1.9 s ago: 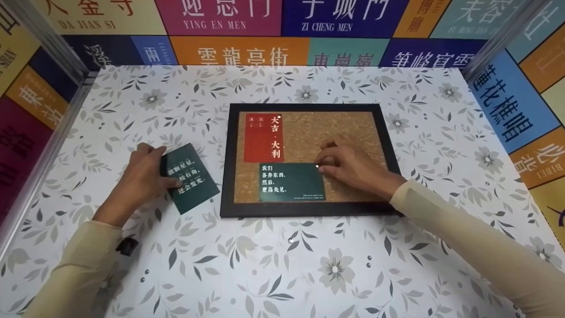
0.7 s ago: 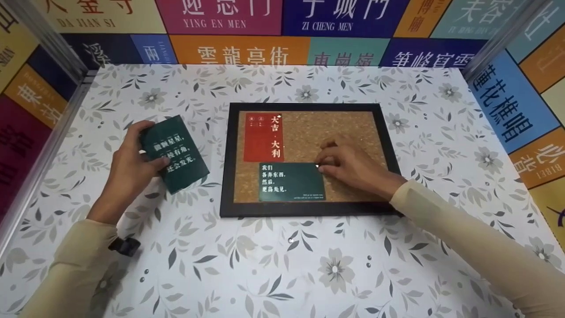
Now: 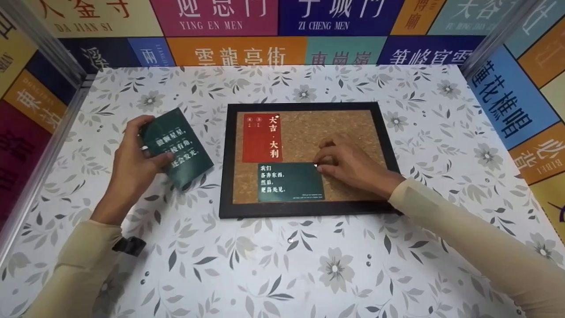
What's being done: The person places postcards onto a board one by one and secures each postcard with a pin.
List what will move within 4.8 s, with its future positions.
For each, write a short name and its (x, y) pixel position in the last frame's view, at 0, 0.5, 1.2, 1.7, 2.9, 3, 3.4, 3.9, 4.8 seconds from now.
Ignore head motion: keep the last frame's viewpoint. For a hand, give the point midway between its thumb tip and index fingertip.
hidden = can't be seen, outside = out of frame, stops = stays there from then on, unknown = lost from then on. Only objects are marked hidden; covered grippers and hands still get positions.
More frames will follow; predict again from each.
dark green postcard with three lines of white text: (177, 148) (195, 141) (223, 135) (239, 134) (267, 133) (269, 133) (276, 131) (288, 129) (295, 129)
left hand: (168, 134) (187, 127) (218, 121) (234, 119) (262, 116) (264, 115) (272, 113) (284, 111) (291, 110)

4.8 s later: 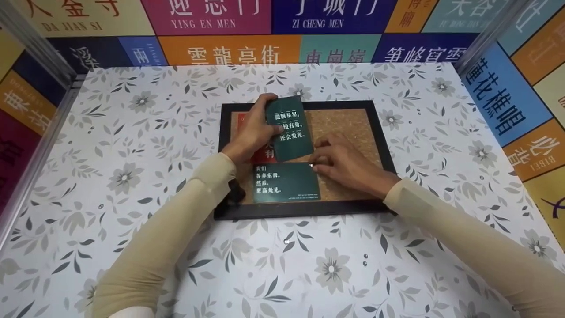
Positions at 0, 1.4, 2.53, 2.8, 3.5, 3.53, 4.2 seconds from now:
dark green postcard with three lines of white text: (290, 128) (297, 129) (303, 134) stops
left hand: (286, 109) (296, 108) (302, 123) (301, 126) (298, 134) (299, 135) (300, 143)

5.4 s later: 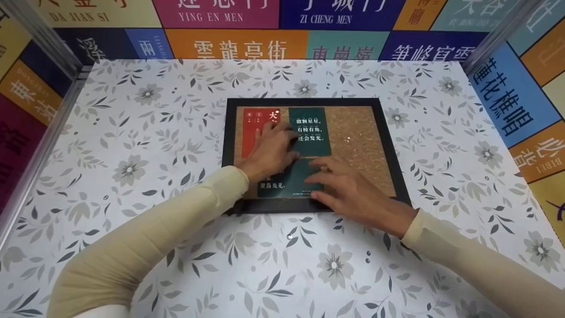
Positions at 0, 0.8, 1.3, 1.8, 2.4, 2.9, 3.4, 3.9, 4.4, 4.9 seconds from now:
small white push pin: (290, 237) hidden hidden (294, 236) (299, 237) (302, 231) (308, 214) (318, 193) (327, 172) (331, 162)
right hand: (313, 185) (297, 238) (298, 238) (305, 236) (305, 237) (306, 228) (315, 210) (324, 190) (332, 169) (335, 159)

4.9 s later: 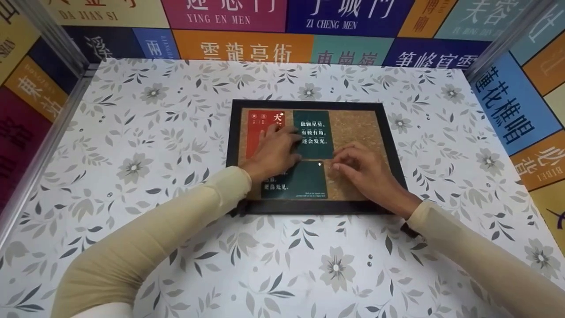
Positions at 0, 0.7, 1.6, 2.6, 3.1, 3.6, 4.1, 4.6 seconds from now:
small white push pin: (334, 165) (337, 151) (343, 134) (336, 123) (332, 118) (330, 115) (328, 113) (325, 112)
right hand: (338, 162) (342, 147) (348, 131) (343, 120) (340, 116) (335, 113) (335, 110) (332, 109)

